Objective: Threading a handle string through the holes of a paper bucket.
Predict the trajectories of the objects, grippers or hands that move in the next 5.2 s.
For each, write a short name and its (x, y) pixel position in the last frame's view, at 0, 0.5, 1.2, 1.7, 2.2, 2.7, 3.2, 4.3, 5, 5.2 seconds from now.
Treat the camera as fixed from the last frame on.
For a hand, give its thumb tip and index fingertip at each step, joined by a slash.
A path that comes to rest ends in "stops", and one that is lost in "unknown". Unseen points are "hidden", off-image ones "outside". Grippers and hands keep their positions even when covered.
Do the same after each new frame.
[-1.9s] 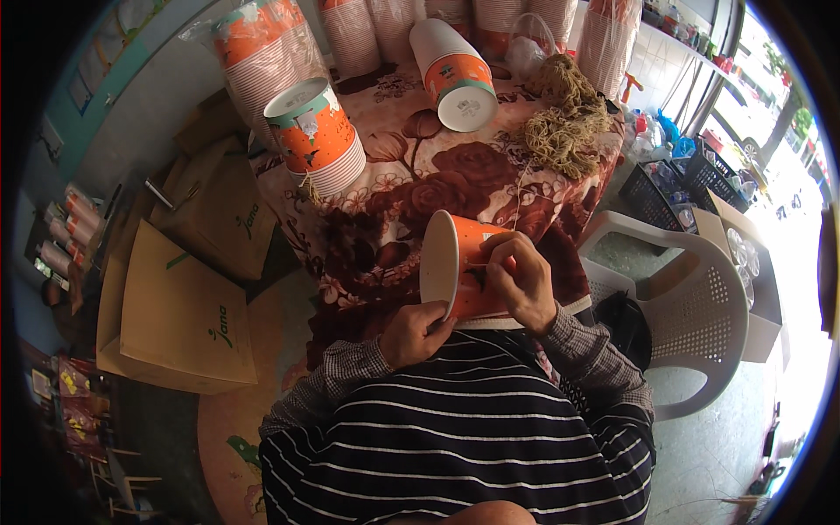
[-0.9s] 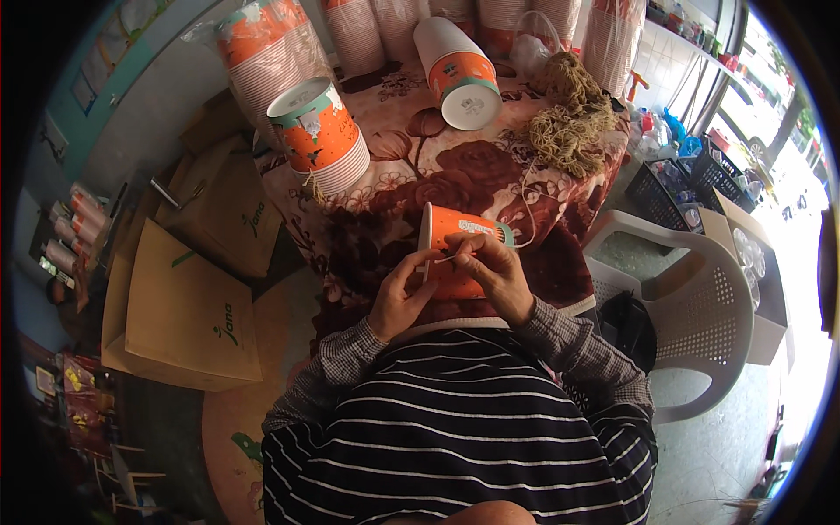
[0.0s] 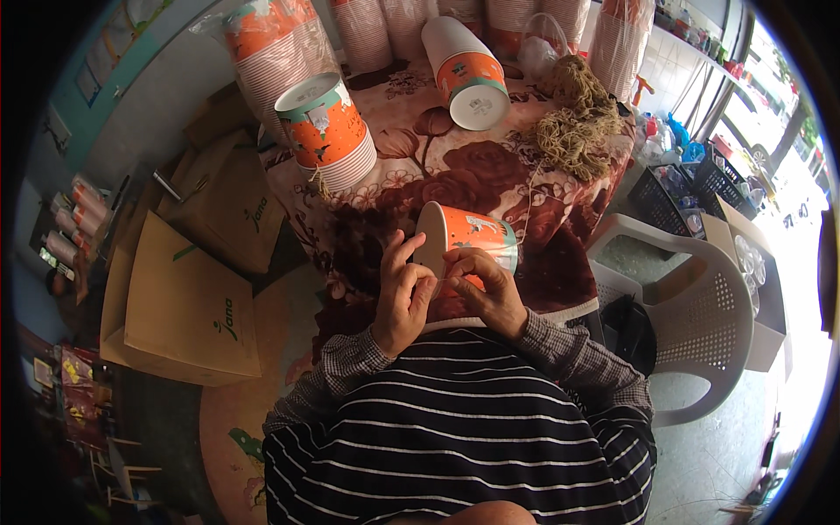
orange paper bucket: (462, 245) (464, 247) (446, 260) (444, 260) (443, 258) (444, 258) (449, 254) (433, 258) (430, 254) (425, 250)
twine handle string: (509, 240) (511, 240) (495, 235) (493, 235) (494, 234) (492, 235) (493, 239) (450, 259) (445, 255) (441, 252)
left hand: (437, 278)/(432, 277) (458, 276)/(435, 232) (436, 303)/(429, 273) (436, 304)/(423, 263) (436, 304)/(424, 261) (438, 305)/(430, 265) (439, 301)/(433, 279) (444, 261)/(451, 255) (432, 256)/(433, 253) (425, 244)/(427, 240)
right hand: (454, 283)/(456, 279) (456, 274)/(461, 268) (455, 277)/(458, 267) (453, 279)/(457, 269) (452, 288)/(452, 273) (451, 294)/(451, 284) (452, 286)/(452, 276) (463, 269)/(459, 260) (464, 260)/(463, 250) (459, 268)/(445, 254)

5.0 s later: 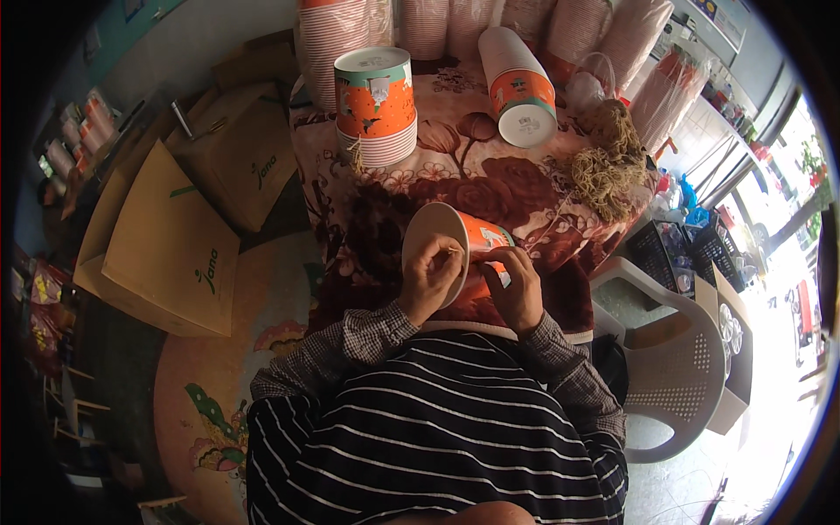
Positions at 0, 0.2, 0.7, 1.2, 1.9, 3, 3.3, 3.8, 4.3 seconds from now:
twine handle string: (471, 257) (471, 253) (492, 250) (506, 244) (506, 242) (506, 248) (510, 241) (502, 236) (497, 246)
left hand: (459, 255)/(460, 252) (459, 243)/(462, 239) (487, 251)/(487, 231) (502, 240)/(504, 222) (499, 238)/(502, 224) (497, 265)/(503, 251) (491, 248)/(487, 246) (489, 237)/(491, 244) (493, 246)/(491, 250)
right hand: (488, 267)/(491, 257) (482, 273)/(474, 256) (498, 256)/(489, 251) (521, 237)/(514, 236) (520, 239)/(511, 237) (522, 237)/(513, 250) (522, 240)/(514, 228) (490, 267)/(497, 246) (505, 253)/(506, 247)

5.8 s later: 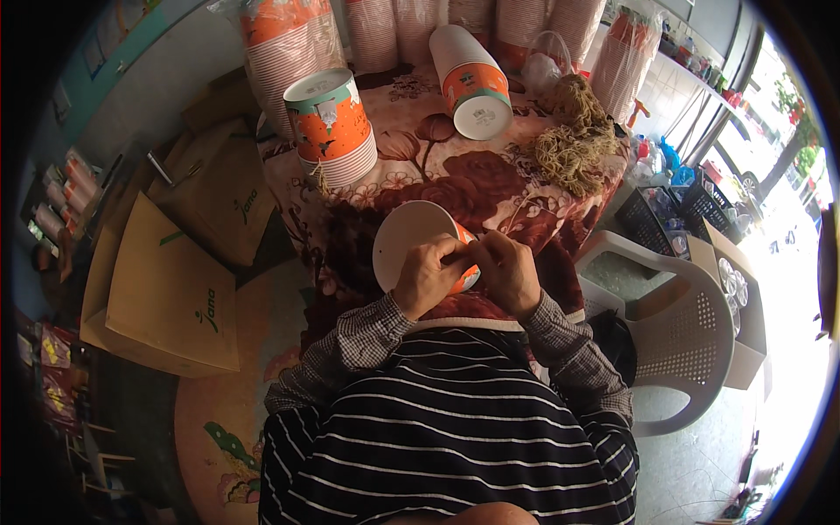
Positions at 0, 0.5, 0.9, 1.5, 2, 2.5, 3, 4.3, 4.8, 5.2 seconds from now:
left hand: (475, 258)/(473, 247) (462, 240)/(468, 241) (458, 237)/(462, 236) (461, 239)/(464, 238) (460, 239)/(465, 240) (462, 240)/(462, 237) (465, 249)/(466, 239) (459, 248)/(462, 247) stops
right hand: (474, 247)/(482, 256) (471, 246)/(468, 241) (470, 248)/(471, 245) (469, 248)/(470, 247) (467, 256)/(469, 251) (470, 255)/(470, 250) (470, 247)/(470, 247) (476, 248)/(474, 242) stops

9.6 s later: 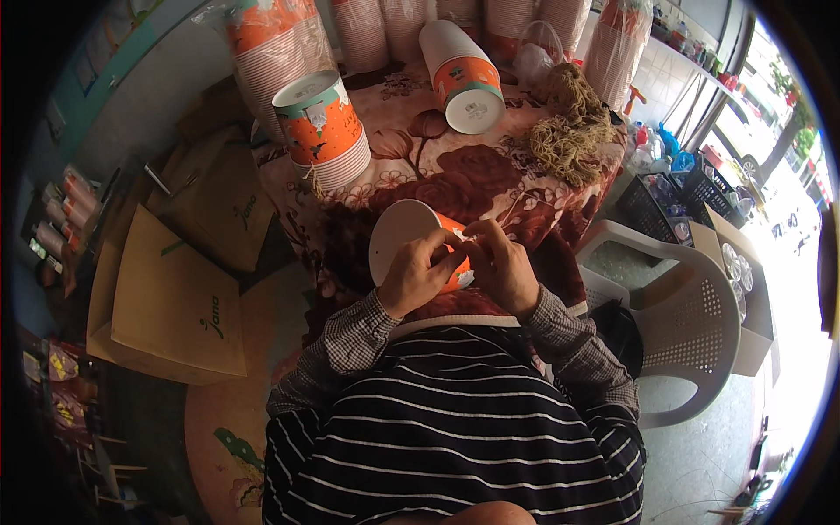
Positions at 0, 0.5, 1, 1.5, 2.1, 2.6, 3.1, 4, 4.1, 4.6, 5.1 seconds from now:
orange paper bucket: (421, 251) (423, 249) (427, 251) (431, 252) (475, 246) (414, 285) (417, 285) (442, 276) (444, 276) (425, 293) (458, 228)
twine handle string: (465, 240) (471, 234) (491, 239) (486, 283) (502, 262) (467, 281) (444, 305) (519, 274) (522, 272) (457, 227) (496, 220)
left hand: (464, 253)/(464, 244) (458, 253)/(457, 245) (452, 250)/(448, 245) (480, 281)/(485, 272) (469, 276)/(477, 260) (418, 244)/(434, 232) (437, 255)/(437, 244) (452, 275)/(452, 270) (453, 268)/(453, 263) (364, 219)/(370, 203) (355, 192)/(360, 179)
right hand: (471, 244)/(475, 231) (471, 242)/(474, 225) (543, 193)/(532, 189) (501, 317)/(488, 284) (535, 272)/(527, 253) (508, 358)/(491, 316) (464, 399)/(446, 369) (608, 307)/(576, 275) (612, 298)/(581, 267) (525, 278)/(512, 244) (500, 258)/(500, 247)

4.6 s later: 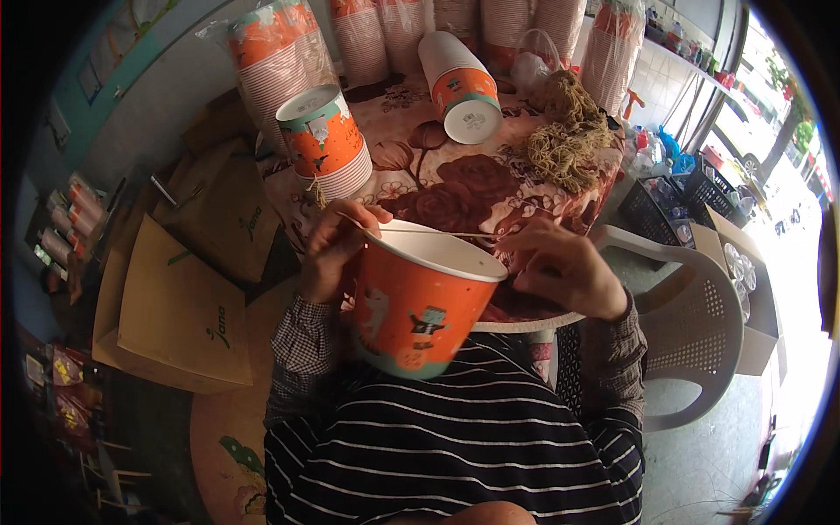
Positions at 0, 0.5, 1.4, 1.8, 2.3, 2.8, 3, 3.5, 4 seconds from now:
orange paper bucket: (423, 299) (455, 236) (437, 246) stops
twine handle string: (453, 235) (491, 228) (451, 251) (476, 263) (484, 259) stops
left hand: (363, 229)/(369, 213) (356, 203)/(360, 190) (437, 298)/(462, 299) (440, 314)/(439, 308) (454, 330)/(454, 325) (413, 288)/(428, 317) (430, 298)/(444, 331) (455, 331)/(450, 327) (433, 304)/(429, 325)
right hand: (520, 283)/(506, 250) (496, 265)/(496, 254) (478, 288)/(454, 273) (499, 294)/(487, 279) (460, 337)/(453, 311) (460, 326)/(459, 327) (460, 326)/(461, 326) (461, 328)/(450, 307) (458, 327)/(460, 325)

